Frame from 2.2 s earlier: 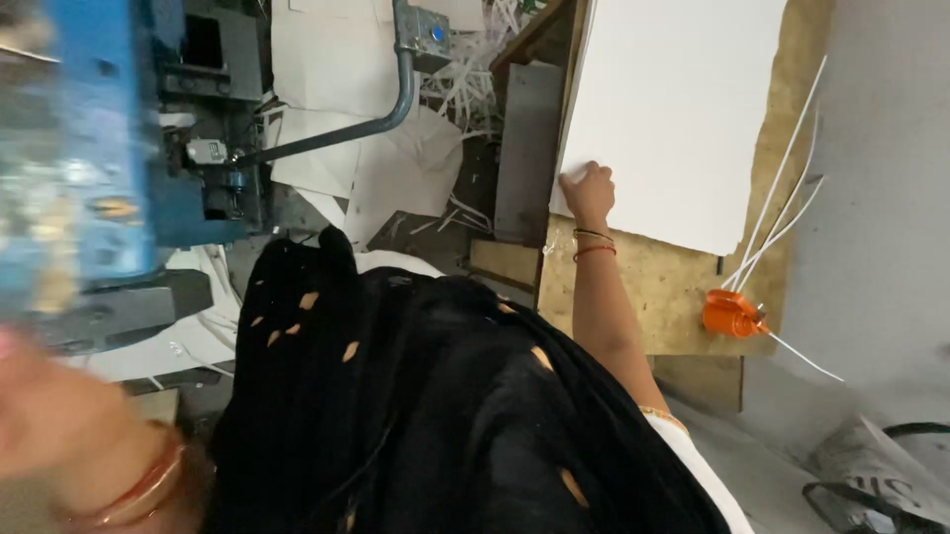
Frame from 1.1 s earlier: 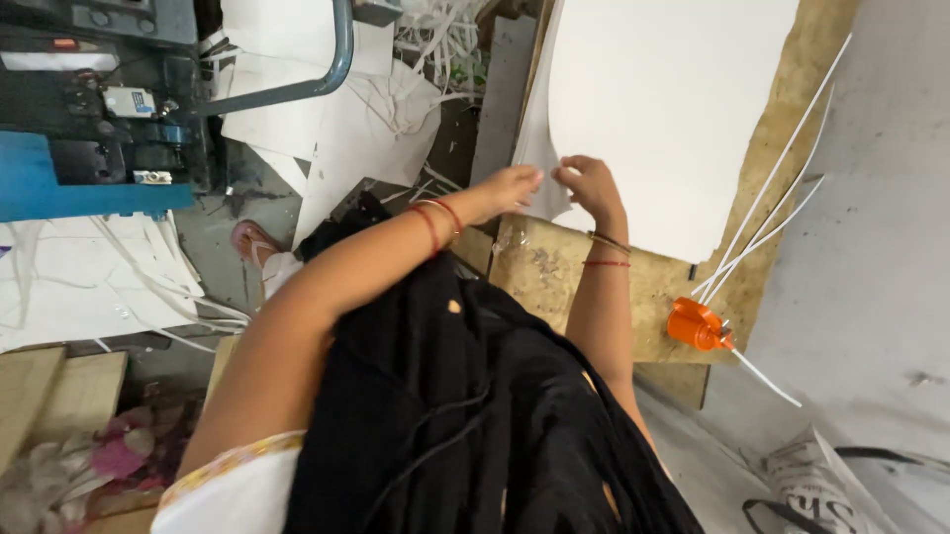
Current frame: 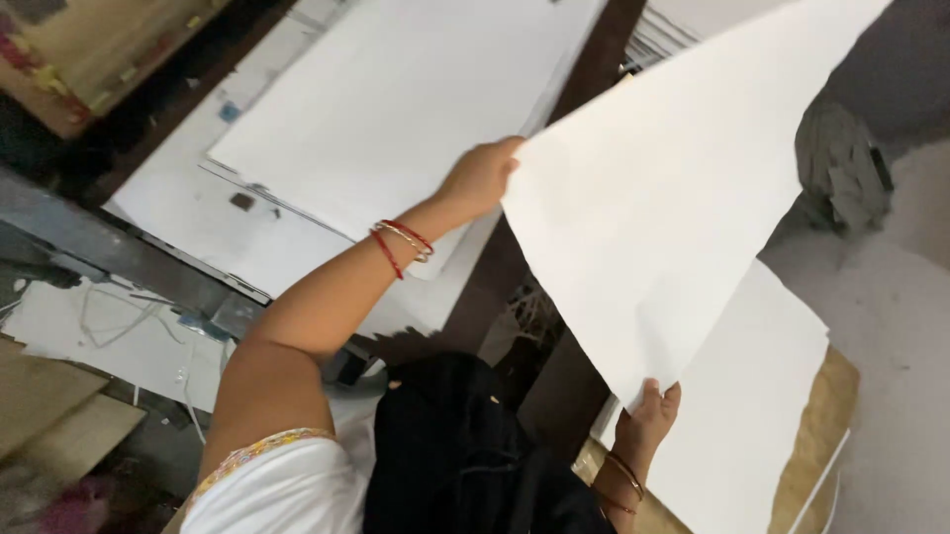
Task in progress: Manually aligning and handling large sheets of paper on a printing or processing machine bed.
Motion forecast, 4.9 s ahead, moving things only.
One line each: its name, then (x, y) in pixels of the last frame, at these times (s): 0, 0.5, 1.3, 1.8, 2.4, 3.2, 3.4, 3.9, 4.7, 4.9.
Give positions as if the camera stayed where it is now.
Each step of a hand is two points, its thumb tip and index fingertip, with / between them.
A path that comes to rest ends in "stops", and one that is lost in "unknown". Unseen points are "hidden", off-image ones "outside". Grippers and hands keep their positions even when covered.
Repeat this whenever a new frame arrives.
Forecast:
large white paper sheet: (665, 193) (361, 112) (361, 135) stops
large white paper sheet: (738, 403) (738, 403) (738, 403) (717, 377) (713, 407) (711, 373) (681, 365) (679, 333) (389, 100) (371, 101)
left hand: (516, 164)/(524, 148) (269, 146)/(259, 139) (232, 167)/(186, 142) (357, 266)/(342, 220) (591, 390)/(605, 371) (578, 395)/(586, 392) (536, 357)/(538, 352) (602, 278)/(617, 267) (256, 127)/(245, 120) (237, 151)/(228, 148)
right hand: (648, 376)/(658, 359) (490, 247)/(504, 229) (595, 340)/(592, 326) (597, 407)/(624, 411) (605, 420)/(625, 412) (668, 481)/(678, 474) (681, 520)/(688, 529) (638, 441)/(650, 433) (481, 213)/(493, 206) (452, 237)/(482, 213)

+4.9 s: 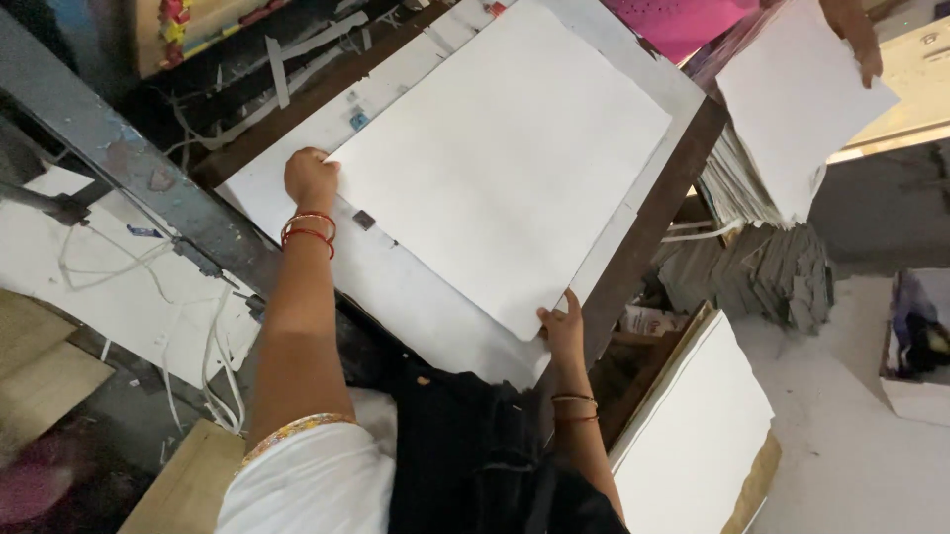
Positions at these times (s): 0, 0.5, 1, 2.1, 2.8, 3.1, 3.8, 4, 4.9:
large white paper sheet: (502, 166) (489, 196) stops
large white paper sheet: (695, 438) (695, 438) (705, 459) (717, 477) (712, 460) (696, 438) (764, 300) (665, 176) (515, 180)
left hand: (336, 162)/(326, 156) (300, 157)/(265, 126) (525, 321)/(522, 286) (595, 475)/(596, 465) (614, 471)/(600, 476) (573, 428)/(574, 429) (670, 224)/(671, 212) (497, 107)/(485, 97) (340, 158)/(307, 124)
right hand: (539, 308)/(566, 289) (610, 389)/(610, 380) (613, 467)/(623, 471) (621, 473)/(617, 476) (612, 478)/(609, 472) outside (678, 429)/(684, 414) (631, 316)/(634, 306) (634, 404)/(631, 392)

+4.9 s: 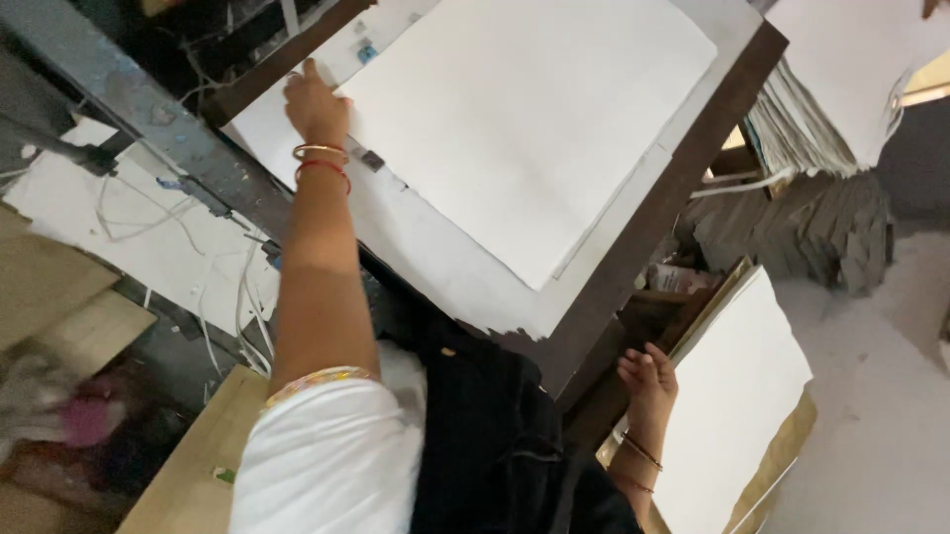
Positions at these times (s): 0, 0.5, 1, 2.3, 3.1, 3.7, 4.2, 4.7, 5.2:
large white paper sheet: (527, 119) hidden hidden (915, 22) (915, 22) (915, 22) hidden hidden hidden
large white paper sheet: (727, 400) (727, 400) (733, 440) (715, 400) (707, 83) (527, 91) (897, 24) stops
large white paper sheet: hidden hidden hidden (731, 388) (731, 388) (731, 388) (731, 388) (713, 420) (713, 435)
right hand: (645, 354)/(644, 343) (629, 427)/(639, 432) (622, 418)/(634, 417) (615, 505)/(614, 506) (677, 262)/(684, 255) (568, 271)/(584, 254) (656, 387)/(652, 378) (618, 403)/(637, 412) (625, 415)/(633, 418)

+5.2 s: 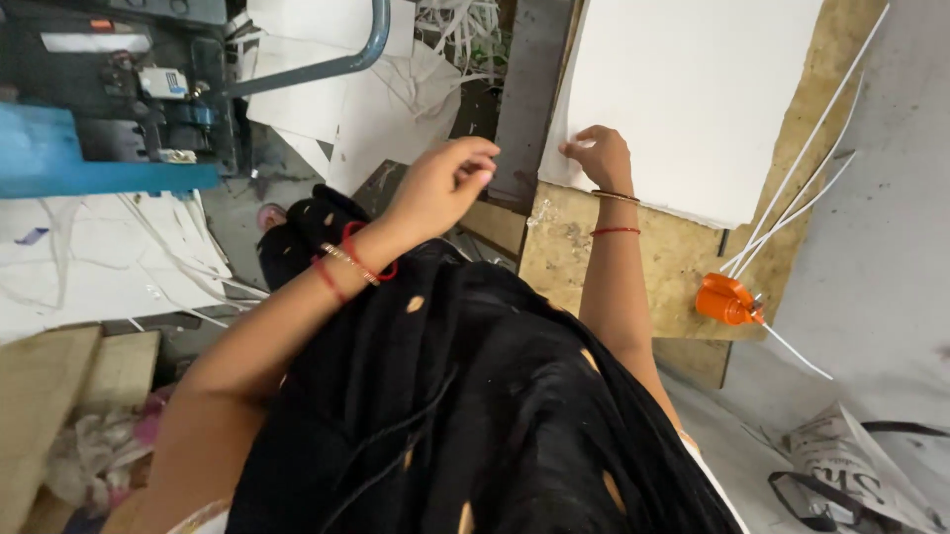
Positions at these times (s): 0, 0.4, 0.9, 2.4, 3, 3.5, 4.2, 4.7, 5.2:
large white paper sheet: (686, 92) (685, 103) (680, 104) outside outside outside stops
large white paper sheet: hidden hidden hidden (716, 11) (716, 11) (716, 11) (699, 35) (702, 82) (700, 98)
left hand: (485, 174)/(492, 148) (525, 175)/(531, 160) (544, 186)/(545, 168) outside outside outside (79, 23)/outside (513, 191)/(521, 173) (527, 192)/(531, 181)
right hand: (562, 147)/(581, 140) (556, 147)/(576, 155) (554, 149)/(571, 158) (549, 30)/(548, 7) (282, 65)/outside (446, 61)/(449, 33) (550, 130)/(589, 114) (566, 140)/(582, 143) (558, 141)/(577, 154)

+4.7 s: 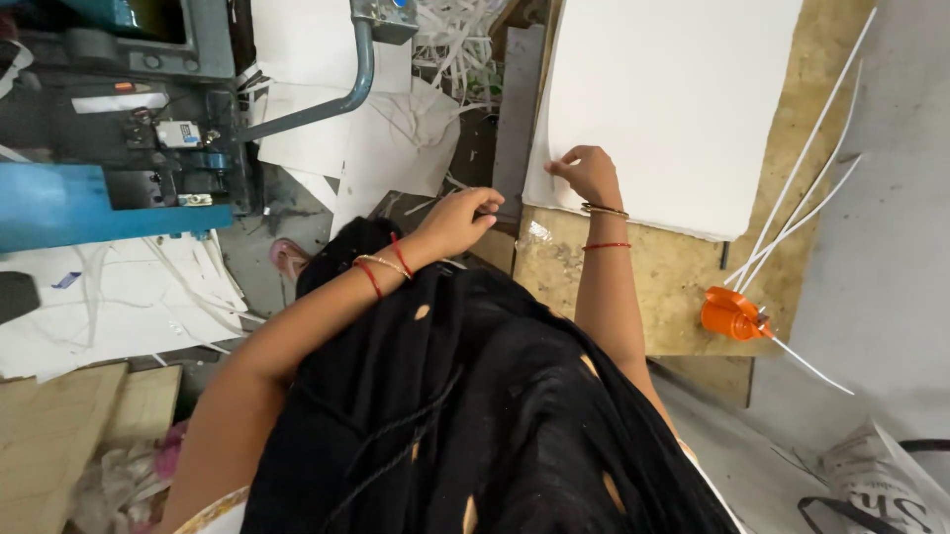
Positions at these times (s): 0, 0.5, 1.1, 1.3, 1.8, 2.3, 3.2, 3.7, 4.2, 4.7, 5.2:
large white paper sheet: (671, 104) (662, 120) (673, 39) (622, 36) outside outside outside stops
large white paper sheet: hidden hidden hidden (638, 57) (638, 57) (638, 57) (638, 57) (638, 57) (656, 104) (669, 110) (684, 38)
left hand: (493, 218)/(500, 200) (511, 218)/(515, 207) (524, 170)/(534, 165) (439, 126)/(443, 123) outside outside outside outside (444, 197)/(448, 175) (518, 199)/(520, 188) (544, 175)/(551, 163)
right hand: (547, 166)/(564, 168) (540, 167)/(560, 178) (641, 189)/(643, 189) (650, 229)/(661, 228) (480, 95)/(484, 65) (243, 54)/(251, 10) (598, 129)/(600, 116) (551, 153)/(576, 148) (541, 161)/(559, 154) (542, 166)/(554, 176) (608, 166)/(609, 169)

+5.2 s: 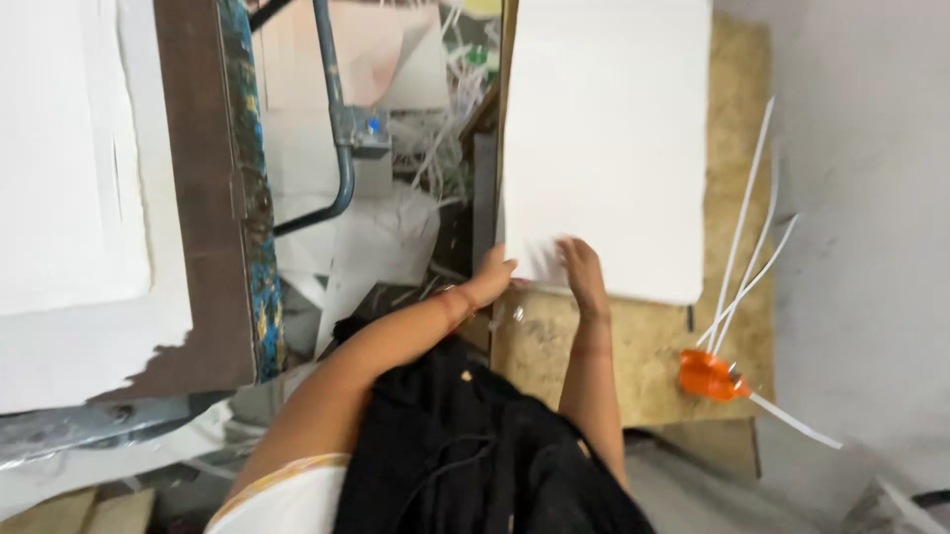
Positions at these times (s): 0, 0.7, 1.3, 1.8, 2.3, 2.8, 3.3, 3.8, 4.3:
large white paper sheet: (606, 141) (218, 16) outside outside stops
large white paper sheet: hidden (595, 131) (595, 131) (595, 131) (595, 131) (595, 131) (594, 180) (599, 195) (596, 185)
left hand: (513, 255)/(519, 244) outside outside outside outside (226, 251)/(208, 217) (443, 271)/(446, 255) (478, 272)/(479, 263) (479, 289)/(481, 281)
right hand: (567, 243)/(569, 245) (463, 214)/(466, 192) (236, 170)/(248, 129) (334, 201)/(341, 181) (532, 224)/(547, 218) (488, 238)/(522, 229) (494, 250)/(505, 238) (494, 250)/(511, 257) (497, 251)/(517, 258)

